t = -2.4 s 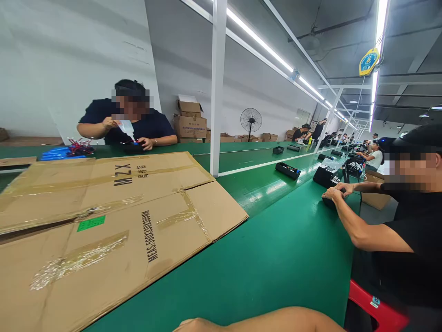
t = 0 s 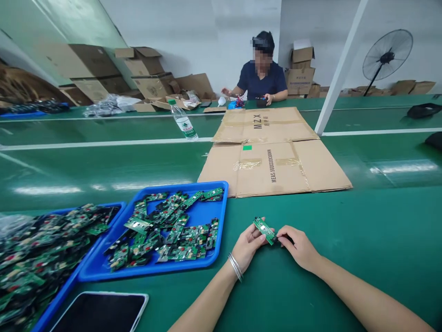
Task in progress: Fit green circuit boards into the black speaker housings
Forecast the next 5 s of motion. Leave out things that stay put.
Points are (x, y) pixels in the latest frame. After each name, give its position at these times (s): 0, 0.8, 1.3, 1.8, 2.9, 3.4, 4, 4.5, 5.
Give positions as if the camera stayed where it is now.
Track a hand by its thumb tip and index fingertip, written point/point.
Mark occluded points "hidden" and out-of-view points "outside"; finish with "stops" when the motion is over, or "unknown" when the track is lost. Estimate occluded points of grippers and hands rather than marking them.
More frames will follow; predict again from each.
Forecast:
green circuit board: (265, 231) (266, 232) (273, 246) (274, 265) (270, 225) (272, 241) (275, 271) (249, 246) (257, 238)
black speaker housing: (261, 102) (261, 102) (261, 102) (261, 102) (255, 135) (248, 155) (261, 186) (329, 266) (335, 267)
left hand: (267, 234)/(266, 218) (268, 235)/(270, 223) (271, 242)/(272, 229) (274, 254)/(286, 248) (266, 238)/(272, 227) unknown
right hand: (279, 237)/(277, 242) (280, 239)/(279, 246) (278, 251)/(276, 257) (281, 258)/(276, 260) (243, 155)/(243, 152) (245, 162)/(246, 168) (267, 192)/(267, 197) (312, 283)/(315, 285) (283, 245)/(281, 237)

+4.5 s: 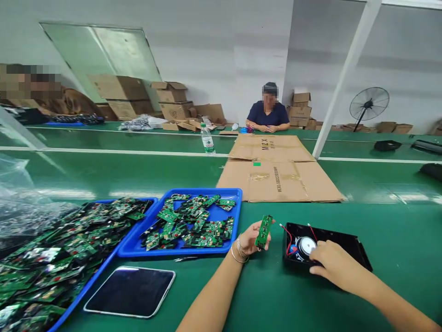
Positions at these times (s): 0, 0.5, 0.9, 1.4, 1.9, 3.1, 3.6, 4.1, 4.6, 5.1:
green circuit board: (264, 231) (270, 225) (278, 223) (288, 227) (289, 225) (291, 226) (282, 229) (325, 258) (316, 234) (317, 238)
black speaker housing: (325, 250) (329, 250) (329, 250) (329, 250) (329, 250) (329, 250) (329, 248) (319, 247) (328, 242) (330, 240)
left hand: (258, 234)/(274, 225) (271, 228)/(277, 223) (276, 231)/(284, 214) (292, 235)/(287, 218) (296, 235)/(300, 211) (298, 237)/(299, 211) (290, 239)/(289, 227) (336, 262)/(329, 252) (318, 234)/(320, 229) (318, 237)/(322, 228)
right hand: (313, 265)/(315, 265) (291, 224)/(289, 222) (296, 223)/(294, 224) (298, 226)/(293, 227) (298, 225)/(291, 226) (298, 227)/(295, 235) (313, 227)/(307, 225) (345, 255)/(356, 263) (338, 235)/(333, 239) (327, 244)/(323, 246)

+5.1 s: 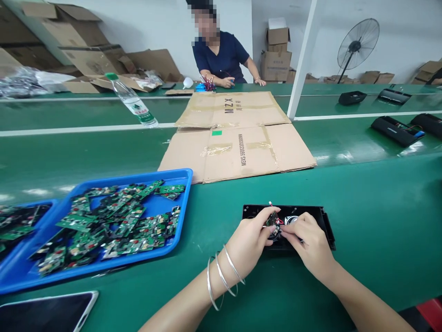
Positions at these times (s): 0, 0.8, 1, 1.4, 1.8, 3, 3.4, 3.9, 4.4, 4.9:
green circuit board: (274, 226) (277, 225) (276, 226) (278, 227) (263, 223) (272, 226) (278, 229) (279, 226) (278, 226) (261, 218)
left hand: (273, 226)/(281, 212) (277, 230)/(288, 219) (275, 229)/(287, 221) (276, 227)/(288, 222) (270, 227)/(269, 220) (275, 226)/(278, 213) (276, 230)/(289, 224) (274, 227)/(287, 221) (272, 227)/(281, 220) (264, 219)/(261, 212)
right hand: (284, 231)/(280, 233) (283, 232)/(281, 238) (280, 234)/(280, 231) (281, 234)/(285, 238) (279, 234)/(274, 221) (283, 236)/(279, 240) (281, 235)/(278, 230) (281, 233)/(282, 237) (280, 233)/(280, 226) (286, 230)/(281, 221)

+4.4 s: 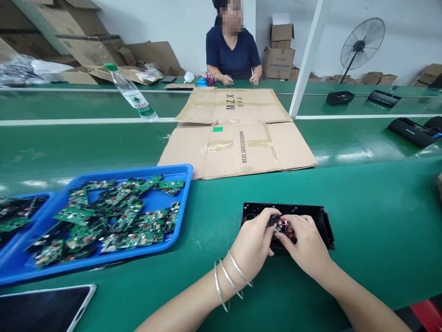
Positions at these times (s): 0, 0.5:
green circuit board: (278, 225) (262, 216)
left hand: (272, 226)/(282, 219) (265, 217)/(262, 210)

